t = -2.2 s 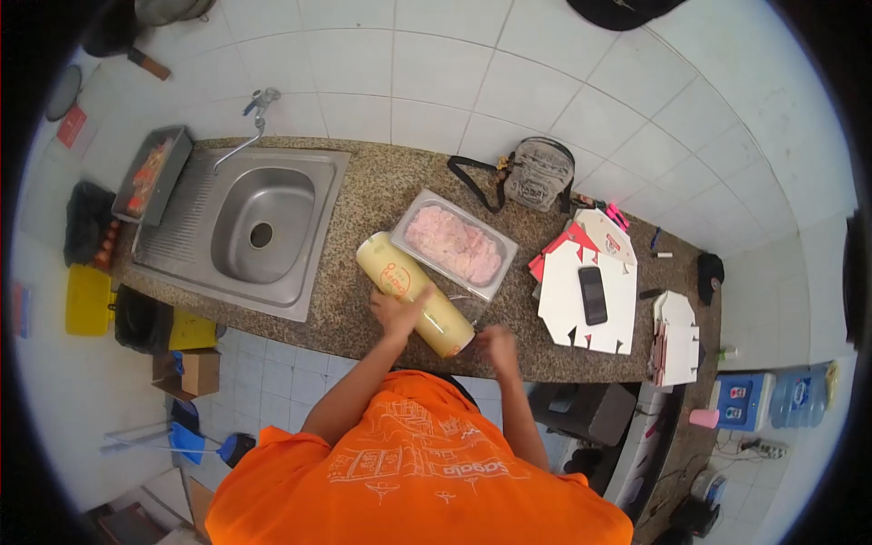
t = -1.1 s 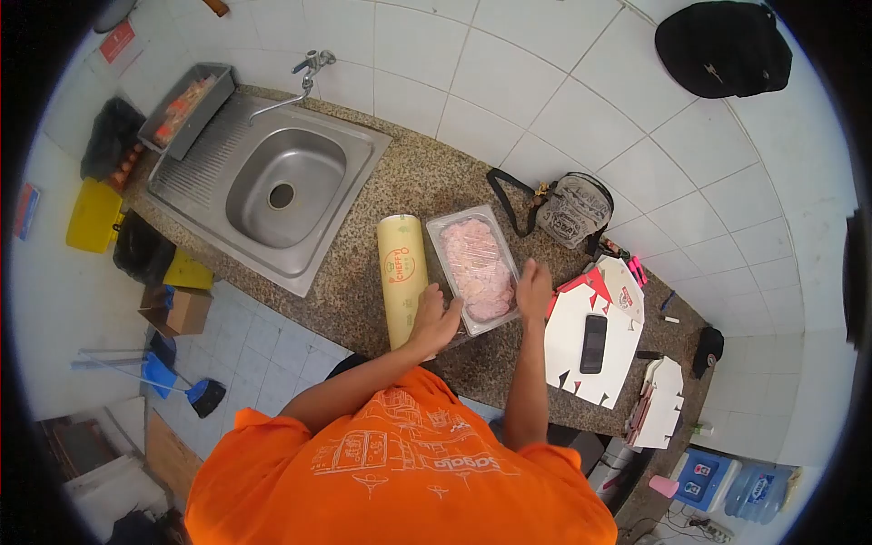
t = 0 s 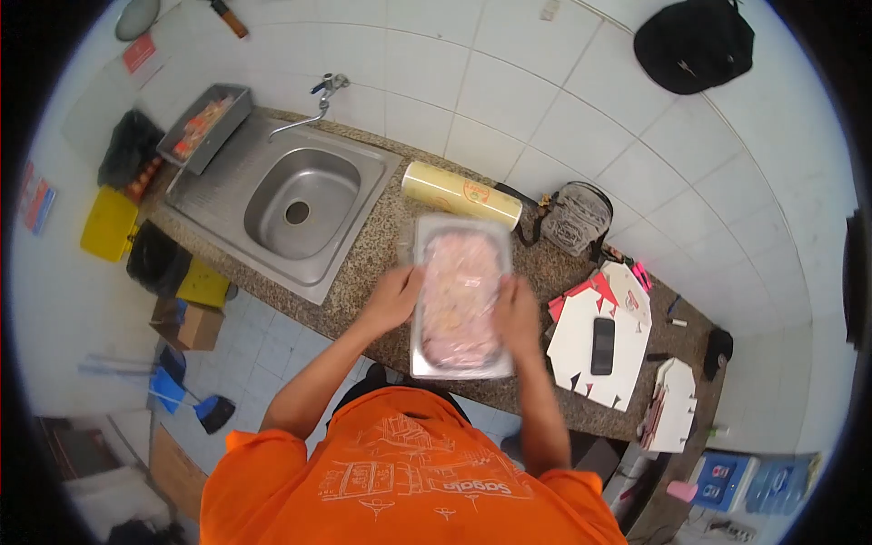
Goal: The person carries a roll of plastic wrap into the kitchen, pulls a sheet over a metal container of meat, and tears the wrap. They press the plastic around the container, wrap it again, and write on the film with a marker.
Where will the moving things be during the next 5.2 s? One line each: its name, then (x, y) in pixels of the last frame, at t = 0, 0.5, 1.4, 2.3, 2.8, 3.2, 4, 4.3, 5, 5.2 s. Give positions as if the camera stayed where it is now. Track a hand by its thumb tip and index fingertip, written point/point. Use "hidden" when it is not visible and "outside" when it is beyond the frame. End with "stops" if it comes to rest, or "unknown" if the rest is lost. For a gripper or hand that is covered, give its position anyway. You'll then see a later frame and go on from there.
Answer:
yellow roll of plastic wrap: (462, 195) (462, 195) (449, 179) (395, 340) (403, 232) (403, 232) (469, 193) (419, 305) (425, 311) (428, 307)
metal container of meat: (462, 297) (419, 291) (419, 271) (419, 271) (465, 168) (376, 302) (425, 245) stops
left hand: (421, 269)/(423, 284) (397, 264)/(394, 272) (383, 177)/(388, 185) (365, 287)/(359, 286) (446, 153)/(439, 175) (379, 288)/(373, 313) (421, 157)/(412, 170) (363, 259)/(371, 271) (372, 264)/(374, 275) (381, 263)/(376, 275)
right hand: (508, 276)/(507, 287) (456, 291)/(456, 302) (540, 246)/(518, 253) (484, 342)/(496, 351) (510, 188)/(502, 207) (455, 323)/(447, 341) (533, 199)/(528, 219) (511, 324)/(496, 331) (493, 313)/(491, 326) (489, 307)/(491, 323)

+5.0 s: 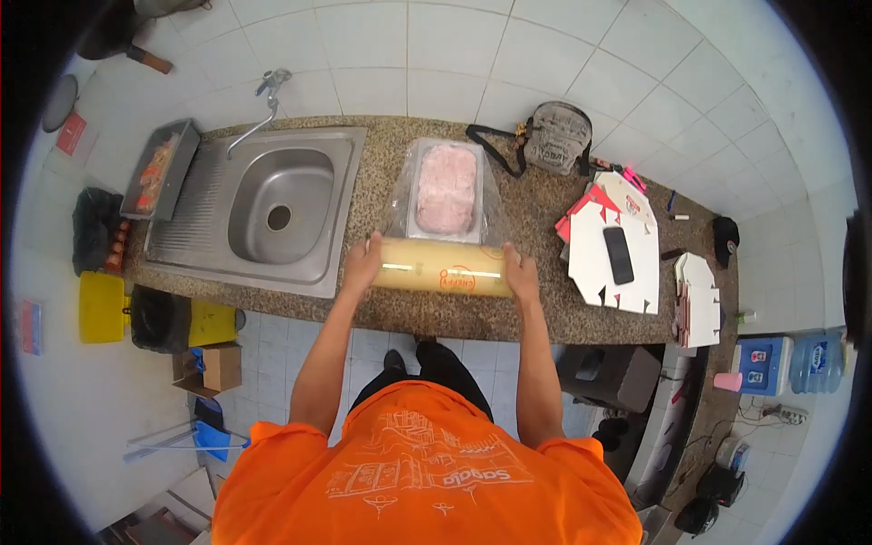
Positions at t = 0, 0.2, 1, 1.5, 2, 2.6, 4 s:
yellow roll of plastic wrap: (441, 267) (441, 262) (458, 173) (458, 173) (448, 259) (443, 277) (452, 156)
metal container of meat: (447, 191) (447, 191) (468, 70) (453, 185) (451, 196) (450, 199) (453, 250)
left hand: (373, 238)/(377, 250) (381, 235)/(379, 249) (425, 72)/(419, 105) (421, 157)/(420, 180) (391, 215)/(374, 224) (423, 186)/(415, 205) (393, 126)/(384, 146)
right hand: (507, 249)/(507, 263) (501, 245)/(506, 261) (514, 84)/(508, 105) (493, 171)/(487, 187) (516, 222)/(527, 231) (481, 188)/(485, 203) (513, 136)/(513, 160)

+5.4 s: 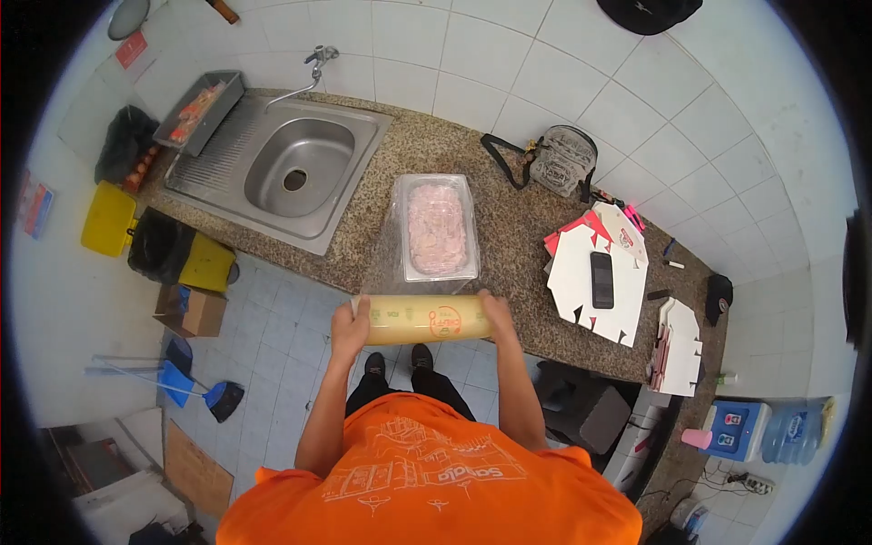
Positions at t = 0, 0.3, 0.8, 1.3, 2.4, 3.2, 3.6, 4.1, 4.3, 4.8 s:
yellow roll of plastic wrap: (424, 317) (416, 309) (387, 315) (374, 326) (503, 486) (518, 162) (515, 155) stops
metal container of meat: (437, 228) (437, 228) (460, 249) (453, 243) (431, 244) stops
left hand: (366, 295)/(367, 305) (380, 268)/(367, 279) (415, 286)/(411, 254) (461, 306)/(473, 276) (463, 303)/(457, 267) (395, 267)/(418, 256) (376, 190)/(382, 192) (415, 177)/(431, 184) (392, 187)/(408, 190) (383, 227)/(400, 231)
right hand: (484, 291)/(483, 300) (462, 306)/(449, 310) (445, 323)/(433, 327) (420, 343)/(410, 346) (543, 476)/(537, 487) (527, 120)/(543, 131) (519, 110)/(528, 119) (515, 182)/(517, 180) (504, 201)/(499, 203) (477, 254)/(462, 261)

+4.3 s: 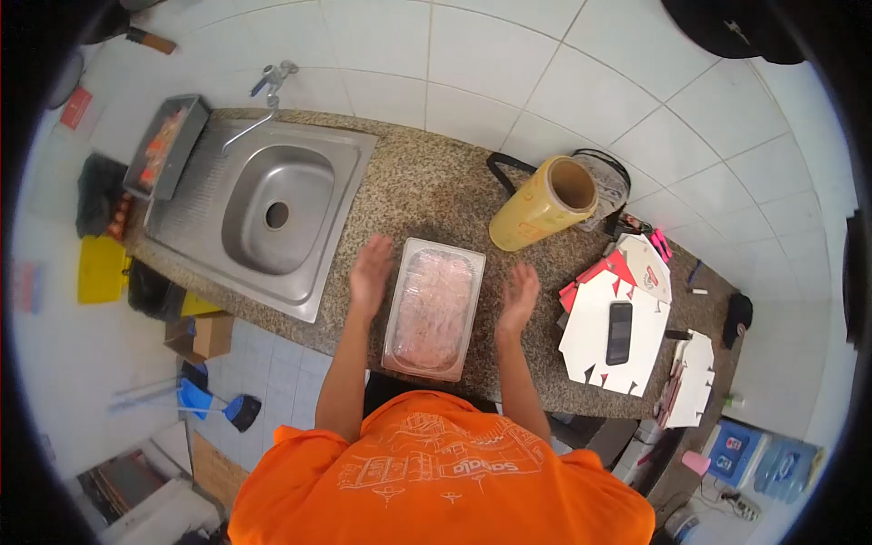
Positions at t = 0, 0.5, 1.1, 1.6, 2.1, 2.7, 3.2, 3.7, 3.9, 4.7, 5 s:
metal container of meat: (435, 309) (433, 314) (427, 311) (431, 311) (430, 313) (424, 319) (421, 331) (444, 328) (446, 332) (440, 340) (428, 338)
white marker: (699, 290) (699, 290) (699, 290) (699, 290) (699, 290) (699, 290) (699, 290) (677, 297) (661, 302) (545, 328) (481, 347)
left hand: (378, 251)/(398, 246) (373, 301)/(394, 294) (390, 336)/(400, 337) (405, 272)/(406, 259) (388, 320)/(404, 321) (366, 301)/(377, 300) (393, 352)/(367, 348) (459, 338)/(432, 315) (467, 342)/(436, 319) (473, 346)/(462, 314) (443, 363)/(444, 344)
right hand: (515, 271)/(509, 261) (480, 331)/(465, 326) (449, 353)/(447, 353) (467, 319)/(461, 317) (470, 316)/(463, 328) (452, 305)/(453, 306) (669, 348)/(657, 339) (691, 286)/(690, 287) (707, 279)/(705, 285) (543, 330)/(533, 327) (481, 344)/(476, 338)

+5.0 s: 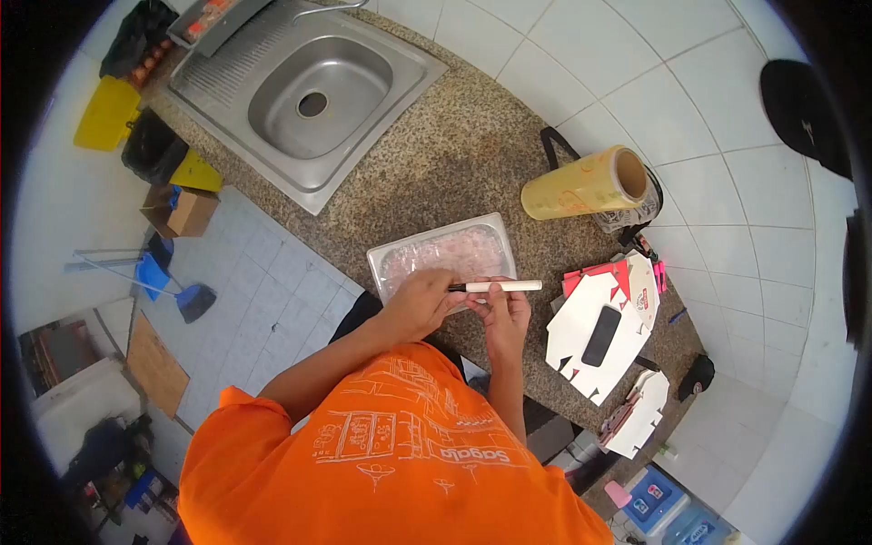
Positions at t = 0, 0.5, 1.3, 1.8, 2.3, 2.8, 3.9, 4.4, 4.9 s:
white marker: (501, 286) (472, 282) (507, 274) (437, 286) (435, 287) (447, 279) (443, 303) (485, 282) (481, 281)
black marker cap: (456, 287) (439, 289) (413, 290) (368, 255) stops
left hand: (458, 290)/(461, 273) (433, 296)/(432, 303) (409, 288)/(418, 311) (395, 255)/(379, 244) (394, 254)/(380, 247) (394, 254)/(379, 245) (390, 257)/(379, 246) (406, 265)/(379, 246) (419, 272)/(381, 245)
right hand: (497, 285)/(492, 280) (469, 282)/(461, 277) (529, 255)/(497, 265) (414, 268)/(419, 263) (415, 268)/(421, 268) (427, 260)/(433, 259) (422, 284)/(430, 280) (463, 261)/(468, 262) (460, 260)/(465, 261)

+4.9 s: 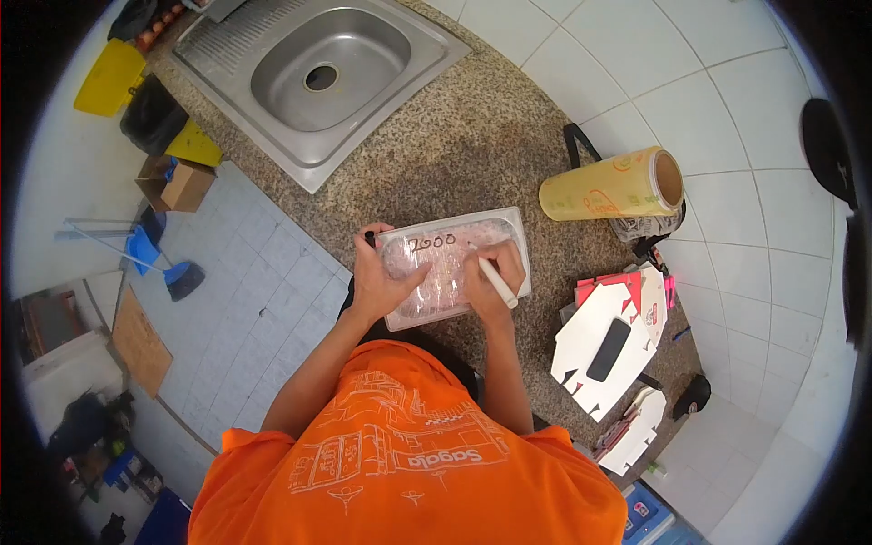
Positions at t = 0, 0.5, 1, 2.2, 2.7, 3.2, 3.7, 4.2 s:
white marker: (497, 282) (495, 277) (497, 280) (510, 276) (512, 283) (520, 271) (529, 269) (546, 273)
right hand: (474, 256)/(480, 257) (473, 253)/(479, 253) (474, 255)/(482, 258) (485, 249)/(494, 254) (488, 255)/(498, 261) (497, 250)/(505, 254) (501, 250)/(509, 253) (515, 248)/(523, 255)

